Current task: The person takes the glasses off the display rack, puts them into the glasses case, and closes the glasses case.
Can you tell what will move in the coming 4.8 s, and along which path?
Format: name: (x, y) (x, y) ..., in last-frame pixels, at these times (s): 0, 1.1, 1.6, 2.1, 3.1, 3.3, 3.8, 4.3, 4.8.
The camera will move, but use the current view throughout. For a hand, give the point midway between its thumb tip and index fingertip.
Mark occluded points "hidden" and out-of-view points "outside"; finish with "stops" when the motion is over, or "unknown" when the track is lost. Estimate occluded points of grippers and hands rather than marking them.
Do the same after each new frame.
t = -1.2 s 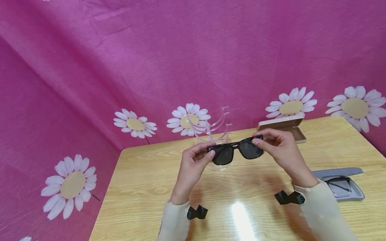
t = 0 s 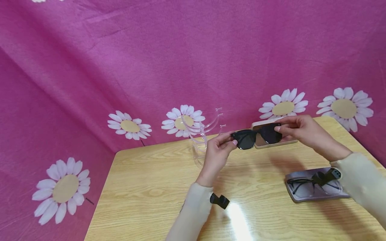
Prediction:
black sunglasses: (256, 135) (269, 126) (272, 129) (273, 133) stops
left hand: (237, 136) (249, 128) (253, 131) (254, 134) stops
right hand: (273, 127) (283, 118) (287, 124) (287, 128) (289, 129) (288, 130) (289, 132) stops

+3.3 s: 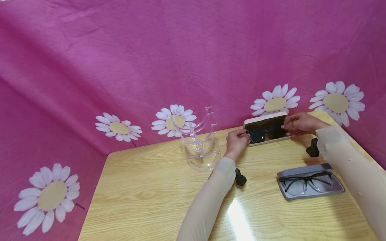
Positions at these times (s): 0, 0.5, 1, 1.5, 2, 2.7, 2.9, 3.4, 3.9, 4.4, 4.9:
left hand: (249, 133) (248, 132) (247, 133) (248, 132) (247, 132) (241, 130) stops
right hand: (281, 126) (281, 129) (281, 131) (283, 131) (284, 130) (286, 121) (285, 118) (282, 117) (279, 120) stops

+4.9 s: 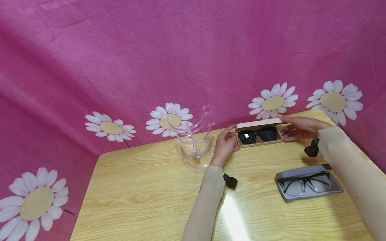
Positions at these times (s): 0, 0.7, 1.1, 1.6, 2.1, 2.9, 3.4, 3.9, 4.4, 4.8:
gray glasses case with eyeglasses: (309, 182) (309, 182) (309, 182) (309, 182) (309, 182) (309, 182) (309, 182) (309, 182) (304, 180) (286, 170)
left hand: (238, 129) (239, 133) (239, 132) (235, 131) (237, 131) (254, 140) (266, 154) (272, 165) (275, 169) (260, 158)
right hand: (276, 121) (275, 128) (275, 129) (277, 129) (285, 127) (306, 127) (311, 142) (317, 152) (318, 156) (303, 153)

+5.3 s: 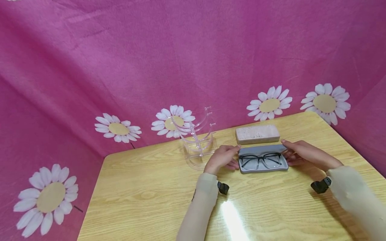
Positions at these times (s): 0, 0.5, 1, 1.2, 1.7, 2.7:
right hand: (279, 148) (275, 148) (273, 146) stops

